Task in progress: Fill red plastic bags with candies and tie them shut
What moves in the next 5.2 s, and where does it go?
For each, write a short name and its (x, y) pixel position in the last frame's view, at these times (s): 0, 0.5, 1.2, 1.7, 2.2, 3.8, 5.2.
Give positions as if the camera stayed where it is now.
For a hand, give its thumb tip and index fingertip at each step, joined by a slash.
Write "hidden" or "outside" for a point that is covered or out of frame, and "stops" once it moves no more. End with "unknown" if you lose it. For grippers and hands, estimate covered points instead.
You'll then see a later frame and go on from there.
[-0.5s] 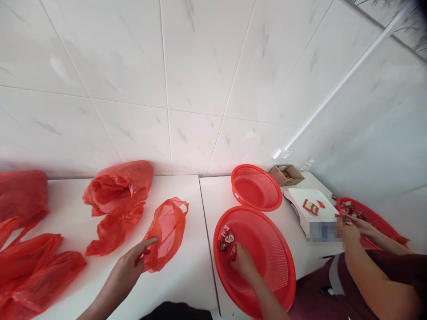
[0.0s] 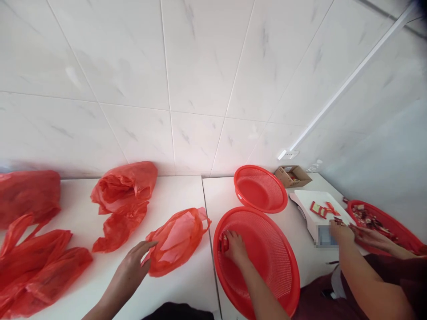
red plastic bag: (177, 240) (177, 245) (177, 240) (178, 239) (175, 242) (165, 253) (151, 289)
handful of wrapped candies: (225, 243) (235, 236) (175, 241) (175, 241) (175, 241) hidden hidden
small wrapped candy: hidden (222, 246) (222, 246) (201, 248) (178, 251) hidden hidden
left hand: (147, 257)/(157, 243) (145, 263)/(156, 242) (147, 262)/(161, 239) (146, 259)/(161, 237) (144, 259)/(159, 236) (150, 243)/(155, 244) (149, 247)/(156, 272)
right hand: (227, 248)/(224, 235) (230, 238)/(235, 236) (200, 235)/(205, 225) unknown

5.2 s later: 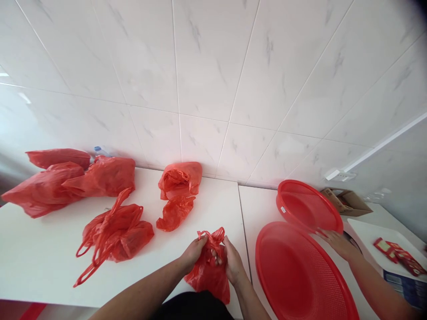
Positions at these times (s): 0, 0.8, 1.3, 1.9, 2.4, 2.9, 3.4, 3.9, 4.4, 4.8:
red plastic bag: (211, 268) (216, 262) (211, 261) (198, 276) (132, 210) (141, 204) stops
red plastic bag: (175, 212) (175, 212) (175, 212) (175, 212) (175, 212) (178, 214) (184, 223) (190, 248) (198, 230) (215, 240)
left hand: (210, 233)/(215, 255) (206, 247)/(209, 244) (174, 254)/(175, 257) (191, 266)/(198, 268) (126, 217)/(139, 207) (174, 218)/(177, 209) (174, 230)/(176, 220) (203, 271)/(210, 267) (186, 236)/(185, 241) (195, 242)/(198, 231)
right hand: (224, 236)/(215, 245) (221, 244)/(218, 236) (237, 252)/(238, 248) (210, 275)/(205, 265) (217, 272)/(214, 273) (218, 277)/(216, 280) (202, 264)/(198, 262) (206, 250)/(206, 250) (228, 246)/(227, 247) (241, 234)/(240, 237)

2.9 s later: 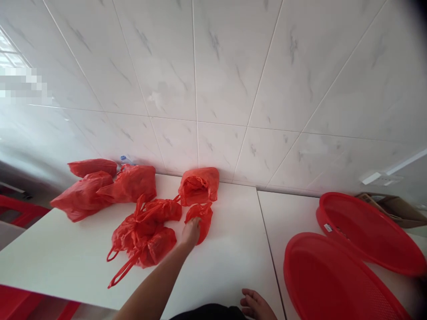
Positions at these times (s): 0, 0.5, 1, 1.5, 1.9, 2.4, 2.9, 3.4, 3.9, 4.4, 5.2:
red plastic bag: (199, 220) (205, 230) (215, 258) (222, 239) (241, 251) (236, 253) (246, 252) (240, 258) (236, 257) (238, 261) (229, 239)
left hand: (196, 225)/(199, 216) (197, 237)/(198, 227) (232, 285)/(238, 282) (210, 245)/(209, 250) (221, 253)/(222, 241) (211, 238)/(210, 241) (218, 237)/(225, 239) (222, 256)/(217, 252) (219, 233)/(221, 236) (225, 250)/(226, 239) (218, 236)/(215, 230)
right hand: (247, 293)/(243, 295) (229, 277)/(224, 274) (232, 262)/(231, 261) (256, 259)/(255, 260) (271, 247)/(269, 250) (270, 253)/(272, 248) unknown

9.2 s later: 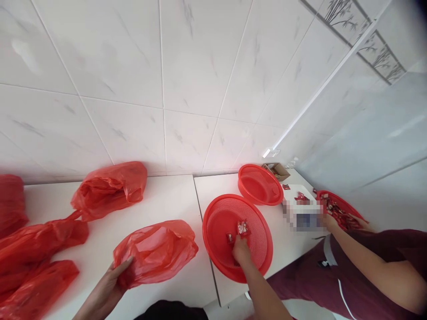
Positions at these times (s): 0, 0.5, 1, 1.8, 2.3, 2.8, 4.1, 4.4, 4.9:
red plastic bag: (156, 252) (162, 249) (164, 251) (166, 252) (164, 251) (167, 253) (157, 255) (149, 249) (139, 247)
handful of red and white wrapped candies: (242, 228) (239, 225) (231, 228) (168, 239) (168, 239) (168, 239) (149, 251) (141, 251) (135, 246)
handful of dark red and gold wrapped candies: hidden hidden hidden (237, 247) (231, 236) hidden hidden hidden hidden
left hand: (138, 260)/(137, 249) (144, 257)/(143, 246) (147, 257)/(145, 244) (151, 256)/(149, 243) (151, 255)/(149, 242) (146, 255)/(145, 244) (131, 263)/(138, 237) (114, 245)/(120, 227) (70, 250)/(88, 235)

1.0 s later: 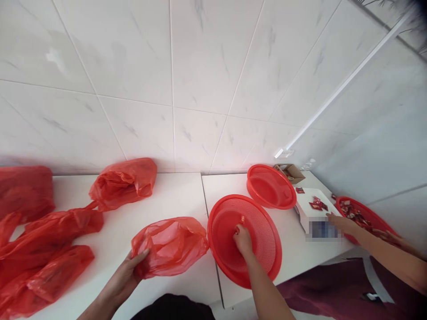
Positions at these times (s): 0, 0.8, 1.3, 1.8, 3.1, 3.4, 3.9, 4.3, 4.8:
red plastic bag: (170, 246) (171, 248) (170, 247) (172, 249) (163, 249) (155, 243) (146, 240) (138, 246) (131, 257)
handful of red and white wrapped candies: (238, 230) (174, 235) (174, 235) (174, 235) (156, 245) (148, 245) (141, 239) hidden hidden
handful of dark red and gold wrapped candies: hidden (243, 251) (238, 238) hidden hidden hidden hidden hidden hidden
left hand: (153, 250)/(153, 237) (157, 250)/(156, 237) (157, 249)/(156, 236) (152, 249)/(153, 237) (137, 255)/(146, 230) (124, 236)/(130, 219) (86, 237)/(101, 224) (111, 242)/(124, 237) (127, 241)/(133, 230)
right hand: (237, 232)/(234, 229) (214, 225)/(213, 217) (240, 241)/(240, 237) unknown

